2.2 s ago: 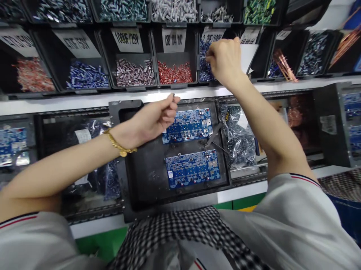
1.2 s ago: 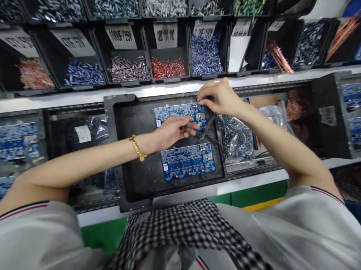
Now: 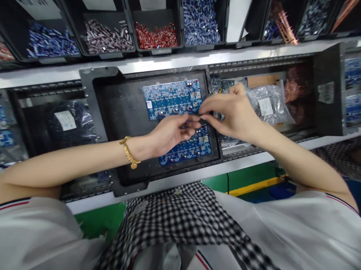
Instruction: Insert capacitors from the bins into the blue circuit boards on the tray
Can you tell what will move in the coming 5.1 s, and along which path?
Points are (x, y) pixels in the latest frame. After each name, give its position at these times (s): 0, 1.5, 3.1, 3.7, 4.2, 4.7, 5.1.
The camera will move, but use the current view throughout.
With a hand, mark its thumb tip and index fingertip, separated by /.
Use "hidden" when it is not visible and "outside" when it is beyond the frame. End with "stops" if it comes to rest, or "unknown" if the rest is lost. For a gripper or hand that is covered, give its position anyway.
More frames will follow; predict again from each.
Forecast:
handful of small brown capacitors: (189, 124) (189, 137) hidden hidden hidden hidden hidden
handful of dark capacitors: hidden hidden hidden hidden (149, 93) (167, 111) (166, 117)
left hand: (191, 116)/(197, 121) (193, 133)/(201, 140) unknown
right hand: (203, 116)/(199, 119) (202, 126)/(199, 130) (196, 73)/(193, 77) (193, 74)/(191, 80) (191, 74)/(192, 80) (188, 89)/(190, 92) (195, 83)/(200, 86)

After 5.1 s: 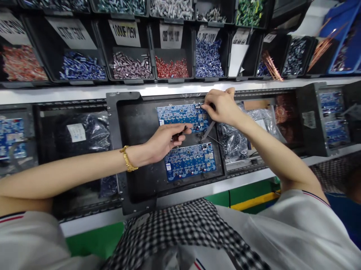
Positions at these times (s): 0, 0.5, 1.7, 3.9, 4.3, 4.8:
black tray with two blue circuit boards: (169, 147) (169, 147) (169, 147) (219, 132) (259, 130) (259, 130)
black tray with two blue circuit boards: hidden (31, 174) (31, 174) (113, 152) (171, 144) (174, 145)
handful of dark capacitors: (179, 136) (178, 139) (167, 142) outside (114, 173) (193, 141)
left hand: (186, 125)/(192, 128) (178, 127)/(182, 136) (171, 135)/(174, 143) outside/(18, 209) (153, 157)/(163, 154) (194, 125)/(198, 140)
right hand: (203, 106)/(207, 109) (183, 130)/(183, 131) (169, 132)/(175, 133) (212, 165)/(214, 161) (209, 149)/(198, 133) (208, 136)/(206, 130)

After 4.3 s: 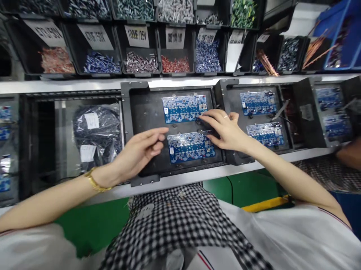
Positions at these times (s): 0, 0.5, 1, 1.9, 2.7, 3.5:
handful of dark capacitors: (126, 144) (193, 124) (178, 118) (181, 119) (169, 122) (163, 126)
left hand: (158, 133)/(166, 130) (194, 110)/(197, 123) (184, 109)/(191, 111) (182, 115)/(186, 117) (168, 114)/(172, 118) (162, 123)/(168, 126)
right hand: (208, 133)/(198, 118) (207, 119)/(205, 115) (205, 97)/(205, 99) (205, 97)/(205, 99) (172, 116)/(172, 116) (169, 114)/(169, 114)

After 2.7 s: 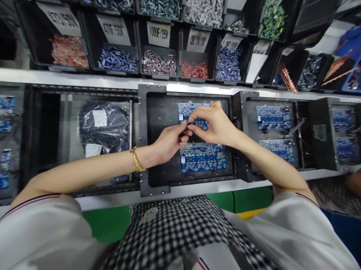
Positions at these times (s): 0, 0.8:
handful of dark capacitors: (185, 131) (177, 135)
left hand: (185, 123)/(190, 129) (177, 131)/(183, 135)
right hand: (191, 126)/(189, 126) (184, 122)/(183, 121)

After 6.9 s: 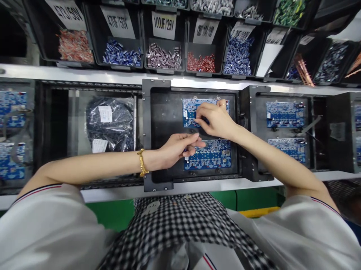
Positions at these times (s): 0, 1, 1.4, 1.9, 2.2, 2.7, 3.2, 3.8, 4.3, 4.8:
handful of dark blue capacitors: (189, 147) (192, 140) (195, 141) (204, 140) (201, 143) (208, 142) (202, 172) (193, 195) (195, 191) (200, 188)
left hand: (200, 135)/(201, 143) (197, 125)/(203, 135) (203, 133)/(212, 133) (215, 125)/(212, 140) (206, 133)/(215, 134) (211, 139)/(218, 138) (206, 165)/(213, 170) (200, 185)/(207, 187) (198, 180)/(204, 185) (201, 175)/(210, 184)
right hand: (197, 120)/(198, 122) (207, 124)/(205, 127) (212, 119)/(206, 122) (211, 129)/(207, 132) (224, 120)/(220, 123) (223, 120)/(221, 122) (209, 158)/(208, 157) (199, 163)/(198, 163) (199, 162)/(198, 163) (207, 173)/(207, 173)

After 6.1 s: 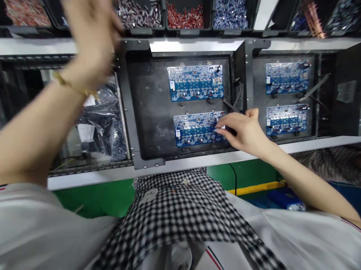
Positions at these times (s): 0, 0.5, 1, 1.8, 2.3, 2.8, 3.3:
right hand: (216, 128)/(215, 128) (218, 134)/(217, 134) (220, 133)/(217, 134) (222, 114)/(218, 117) (221, 112)/(218, 116) (218, 113)/(217, 117) (224, 113)/(221, 115)

